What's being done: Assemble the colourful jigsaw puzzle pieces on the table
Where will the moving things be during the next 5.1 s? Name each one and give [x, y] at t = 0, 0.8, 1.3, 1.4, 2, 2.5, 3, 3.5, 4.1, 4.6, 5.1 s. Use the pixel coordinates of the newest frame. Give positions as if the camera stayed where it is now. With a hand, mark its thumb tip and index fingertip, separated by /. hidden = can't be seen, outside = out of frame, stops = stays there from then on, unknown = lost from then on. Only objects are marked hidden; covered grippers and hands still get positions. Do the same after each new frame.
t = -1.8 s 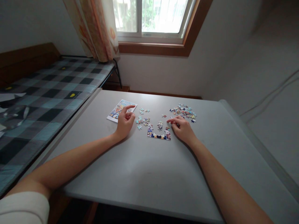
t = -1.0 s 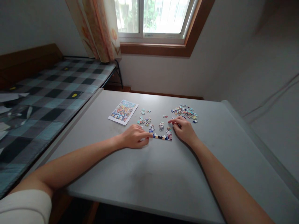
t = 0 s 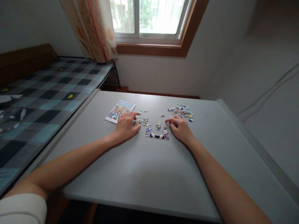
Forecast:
single puzzle piece: [144, 124] [144, 124] [144, 124] [144, 124] [144, 124] [145, 124] [146, 126] [147, 126] [153, 127] [157, 125] hidden
left hand: [137, 124]/[140, 116] [138, 122]/[141, 117] [139, 123]/[143, 120] [139, 123]/[142, 121] [138, 122]/[141, 121] [143, 123]/[148, 120] [146, 128]/[149, 126] [147, 128]/[150, 123] [152, 128]/[153, 125] [159, 127]/[158, 126] [161, 135]/[161, 130]
right hand: [171, 123]/[165, 123] [171, 123]/[165, 123] [171, 123]/[165, 123] [171, 123]/[165, 123] [171, 123]/[165, 123] [171, 123]/[165, 123] [166, 125]/[160, 125] [165, 126]/[158, 120] stops

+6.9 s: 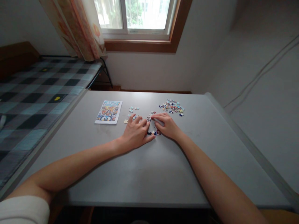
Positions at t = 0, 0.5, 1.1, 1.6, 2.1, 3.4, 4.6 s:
left hand: [156, 137]/[151, 126] [143, 121]/[145, 121] [145, 125]/[147, 126] [144, 124]/[150, 120] [136, 116]/[141, 110] [144, 122]/[149, 121] [139, 119]/[146, 114]
right hand: [156, 122]/[150, 118] [157, 121]/[150, 118] [156, 122]/[150, 120] [156, 122]/[150, 119] [162, 118]/[155, 115] [160, 119]/[155, 119] [160, 119]/[155, 119]

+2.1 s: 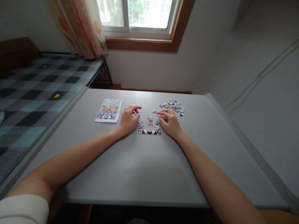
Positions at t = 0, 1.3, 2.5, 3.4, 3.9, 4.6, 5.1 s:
left hand: [136, 114]/[141, 109] [144, 121]/[149, 120] [139, 118]/[147, 113] [139, 119]/[149, 114] [144, 122]/[151, 120] [147, 123]/[153, 121] [138, 116]/[146, 109]

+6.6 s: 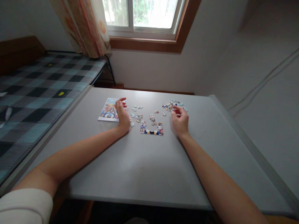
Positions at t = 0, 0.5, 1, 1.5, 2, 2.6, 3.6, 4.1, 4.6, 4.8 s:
small cluster of joined puzzle pieces: [153, 120] [153, 120] [153, 120] [153, 120] [153, 120] [153, 120] [153, 119] [155, 118] [157, 116] [158, 116]
left hand: [119, 102]/[125, 100] [132, 111]/[134, 100] [129, 109]/[131, 101] [130, 109]/[132, 102] [150, 120]/[151, 109] [153, 126]/[154, 111] [149, 123]/[150, 123] [151, 123]/[148, 122] [149, 116]/[150, 113] [150, 116]/[151, 110]
right hand: [173, 112]/[172, 107] [171, 112]/[167, 111] [171, 113]/[167, 112] [171, 114]/[166, 112] [167, 115]/[163, 113] [158, 121]/[154, 118] [159, 118]/[153, 114] [158, 116]/[156, 114] [160, 114]/[161, 111] [161, 113]/[163, 110]

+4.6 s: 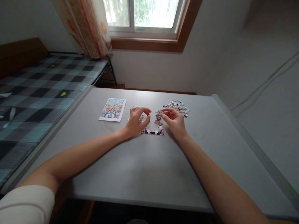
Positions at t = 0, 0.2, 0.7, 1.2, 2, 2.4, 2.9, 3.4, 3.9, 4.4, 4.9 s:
small cluster of joined puzzle pieces: [158, 116] [159, 115] [159, 115] [159, 115] [159, 116] [158, 116] [156, 116] [165, 111] stops
left hand: [149, 116]/[150, 113] [151, 116]/[151, 110] [158, 126]/[155, 124] [158, 125]/[156, 124] [154, 124]/[155, 124] [158, 125]/[155, 125] [159, 124]/[154, 126] [154, 126]/[156, 127] [159, 138]/[161, 136] [159, 137]/[161, 135] [154, 128]/[157, 125]
right hand: [160, 114]/[161, 111] [162, 113]/[164, 110] [162, 112]/[163, 110] [162, 113]/[164, 110] [163, 112]/[164, 110] [160, 114]/[161, 112] [156, 118]/[157, 115] [163, 113]/[167, 109] stops

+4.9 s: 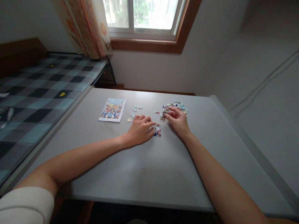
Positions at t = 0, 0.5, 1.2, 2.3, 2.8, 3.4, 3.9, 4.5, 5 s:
small cluster of joined puzzle pieces: [165, 112] [165, 112] [174, 109] [173, 109] [173, 109] [169, 111] [159, 117] stops
left hand: [154, 128]/[157, 126] [156, 133]/[159, 131] [160, 153]/[158, 153] [159, 157]/[159, 155] [160, 156]/[161, 155] [162, 151]/[160, 150] [162, 150]/[161, 149] [161, 150]/[160, 150] [159, 145]/[159, 143]
right hand: [164, 114]/[166, 109] [164, 114]/[166, 108] [175, 109]/[179, 105] [174, 110]/[177, 106] [174, 110]/[177, 106] [170, 111]/[172, 107] [159, 117]/[160, 112] stops

